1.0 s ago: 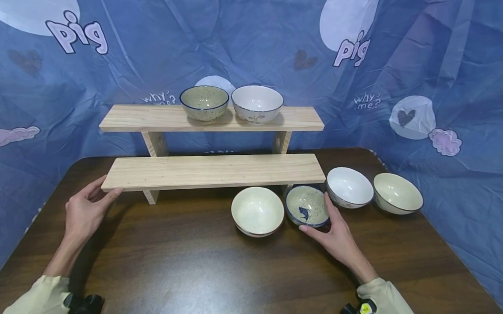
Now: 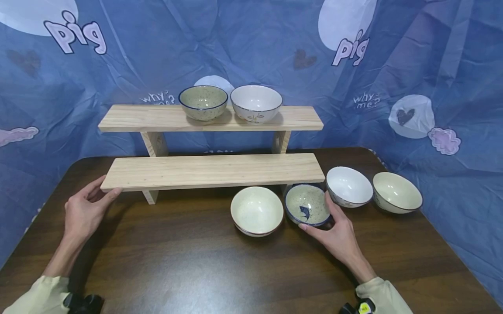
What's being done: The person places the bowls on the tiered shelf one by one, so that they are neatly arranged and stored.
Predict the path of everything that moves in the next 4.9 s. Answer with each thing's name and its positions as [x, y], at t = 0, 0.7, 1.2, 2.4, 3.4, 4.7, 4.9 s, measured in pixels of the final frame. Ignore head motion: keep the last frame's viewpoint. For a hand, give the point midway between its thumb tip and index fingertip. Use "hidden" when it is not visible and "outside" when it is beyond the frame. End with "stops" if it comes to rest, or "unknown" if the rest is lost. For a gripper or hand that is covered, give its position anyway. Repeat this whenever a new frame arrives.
speckled blue-rimmed bowl with fish pattern: [307, 206] [310, 196] [311, 182] [311, 150] [308, 125] [308, 107] [307, 107]
right hand: [309, 204] [311, 196] [312, 183] [313, 150] [310, 126] [309, 107] [308, 107]

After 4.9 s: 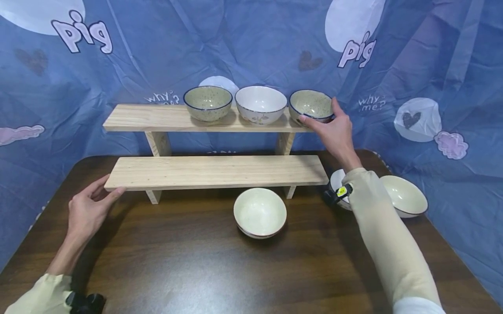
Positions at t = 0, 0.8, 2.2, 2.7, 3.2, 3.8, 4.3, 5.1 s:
right hand: [313, 109] [311, 107] [315, 159] [304, 182] [288, 202] [272, 212] stops

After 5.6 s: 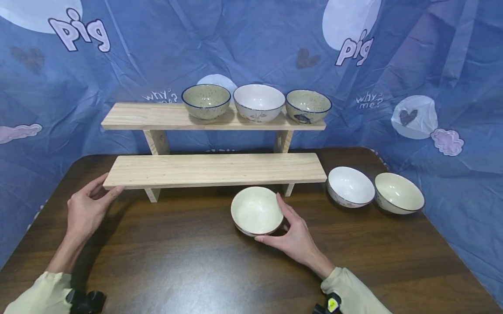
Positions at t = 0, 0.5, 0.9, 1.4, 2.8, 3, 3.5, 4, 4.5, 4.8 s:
cream bowl with brown rim: [257, 211] [254, 213] [252, 208] [244, 196] [210, 161] stops
right hand: [266, 211] [263, 211] [261, 208] [254, 197] [222, 164] [220, 162] [219, 159] [217, 159] [221, 159] [227, 161]

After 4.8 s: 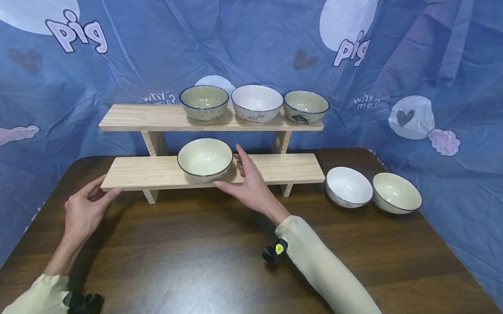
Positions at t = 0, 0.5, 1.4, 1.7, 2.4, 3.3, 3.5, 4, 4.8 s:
right hand: [226, 162] [243, 172] [274, 190] [290, 194] [319, 200] [349, 204] [350, 202] [351, 192] [348, 188]

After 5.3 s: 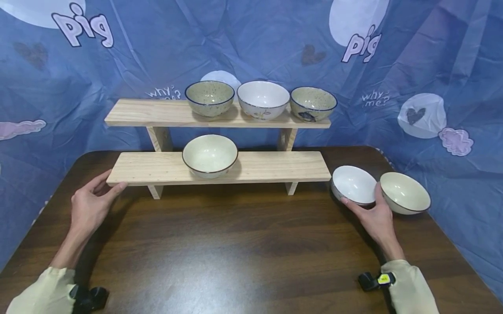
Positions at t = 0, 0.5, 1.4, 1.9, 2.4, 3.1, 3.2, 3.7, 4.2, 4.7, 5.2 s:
white bowl with dark rim: [354, 187] [355, 188] [362, 183] [357, 181] [345, 177] [317, 170] [313, 169] [297, 165] [282, 162] [271, 160] [268, 157]
right hand: [355, 188] [356, 189] [363, 187] [359, 185] [346, 181] [321, 174] [318, 173] [301, 168] [287, 165] [277, 162] [274, 158]

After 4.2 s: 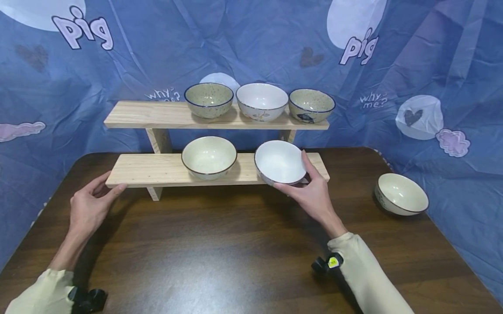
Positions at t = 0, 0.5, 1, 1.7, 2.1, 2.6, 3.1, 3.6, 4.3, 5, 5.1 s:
white bowl with dark rim: [281, 163] [270, 161] stops
cream bowl with brown rim: [402, 194] [402, 194] [402, 194] [402, 194] [402, 194] [402, 194] [402, 194] [402, 195] [402, 195] [391, 194] [388, 193]
right hand: [286, 166] [276, 164] [273, 159] [308, 171] [345, 186] [390, 203] [402, 204] [397, 197] [400, 197] [389, 196] [387, 196]

